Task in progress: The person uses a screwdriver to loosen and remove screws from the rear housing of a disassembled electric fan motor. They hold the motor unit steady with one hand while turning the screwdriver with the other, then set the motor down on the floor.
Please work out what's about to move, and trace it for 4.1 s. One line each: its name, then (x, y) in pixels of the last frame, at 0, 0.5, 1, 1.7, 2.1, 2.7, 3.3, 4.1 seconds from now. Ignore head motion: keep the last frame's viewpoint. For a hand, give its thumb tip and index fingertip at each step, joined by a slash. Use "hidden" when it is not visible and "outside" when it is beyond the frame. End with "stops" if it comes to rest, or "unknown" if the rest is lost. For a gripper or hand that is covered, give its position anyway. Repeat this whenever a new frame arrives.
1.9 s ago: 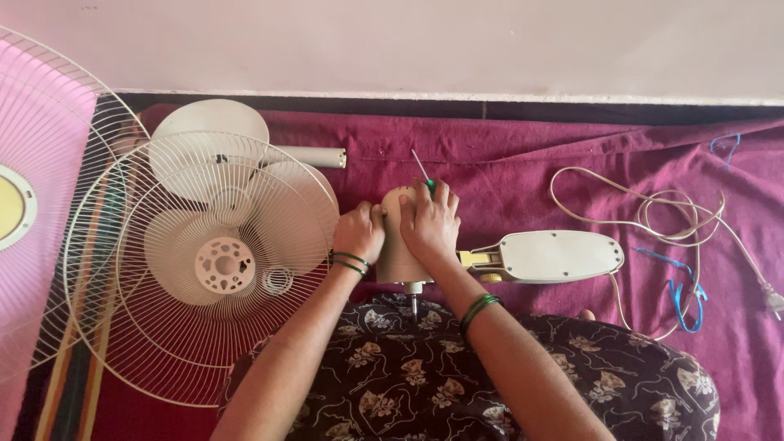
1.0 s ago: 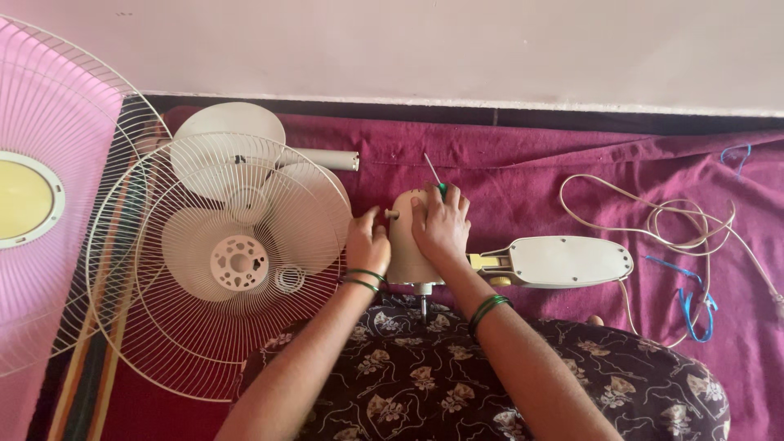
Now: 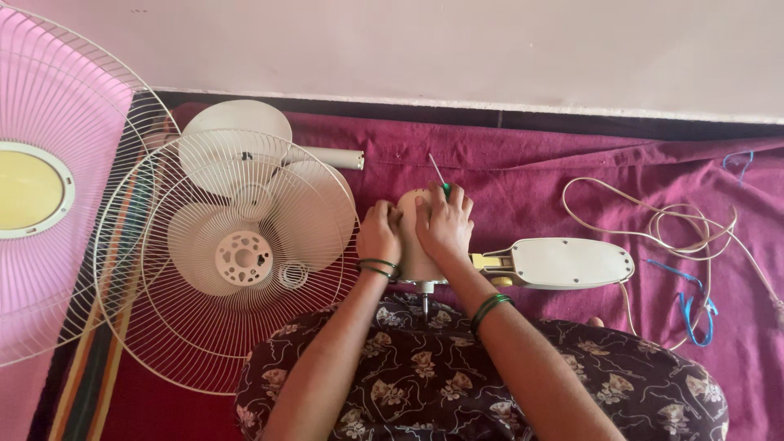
left hand: (397, 207)/(391, 208) (391, 206)/(390, 213) (390, 206)/(385, 211) (412, 224)/(378, 208) (408, 226)/(388, 209) (397, 207)/(392, 207) (385, 205)/(385, 210) (397, 228)/(371, 211)

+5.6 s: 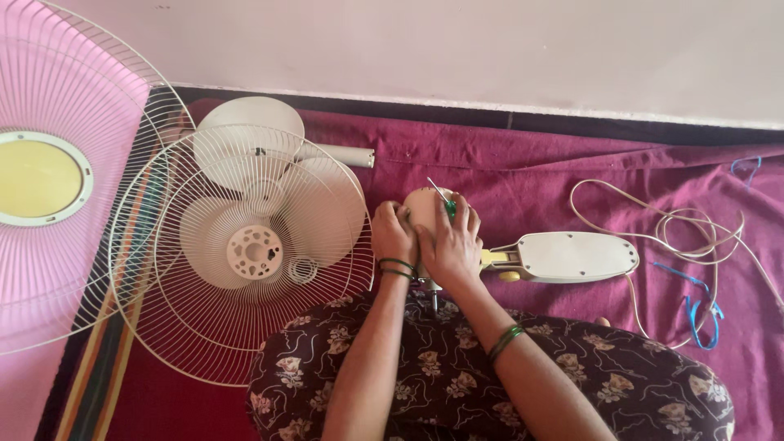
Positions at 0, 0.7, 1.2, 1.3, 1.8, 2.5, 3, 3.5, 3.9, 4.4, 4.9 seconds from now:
green-handled screwdriver: (447, 203) (447, 205) (448, 201) (449, 202) (451, 199) (454, 199) (460, 201) (519, 241) (562, 244) (579, 259) (619, 252)
left hand: (403, 206)/(397, 209) (400, 209)/(394, 208) (406, 203)/(396, 216) (406, 204)/(395, 215) (388, 211)/(381, 206) (413, 228)/(398, 205) (412, 227)/(391, 205) (465, 261)/(415, 215) (469, 268)/(431, 217) (476, 268)/(444, 221) (545, 264)/(514, 223)
right hand: (418, 229)/(441, 194) (419, 231)/(443, 198) (419, 217)/(446, 190) (419, 218)/(447, 191) (419, 216)/(447, 190) (421, 214)/(449, 188) (437, 213)/(453, 186) (514, 259)/(501, 240) (538, 266)/(548, 239) (570, 263)/(563, 240) (599, 252)/(612, 235)

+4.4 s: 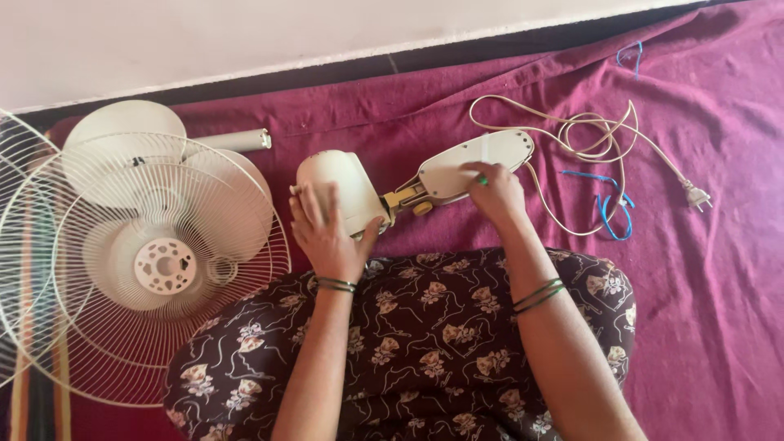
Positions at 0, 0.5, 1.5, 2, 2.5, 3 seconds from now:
white fan motor unit with base: (410, 194) (413, 191) (400, 201) (398, 198) (396, 202) (393, 202)
green-handled screwdriver: (483, 178) (518, 159) (495, 153) (467, 161) (439, 168) (437, 174)
left hand: (382, 218)/(334, 182) (453, 192)/(422, 159) (442, 192)/(403, 171) (429, 187)/(401, 149) (415, 193)/(402, 158) (445, 254)/(441, 234)
right hand: (475, 185)/(465, 164) (499, 165)/(509, 144) (476, 159)/(484, 136) (458, 177)/(463, 160) (436, 173)/(436, 142) (431, 183)/(430, 141)

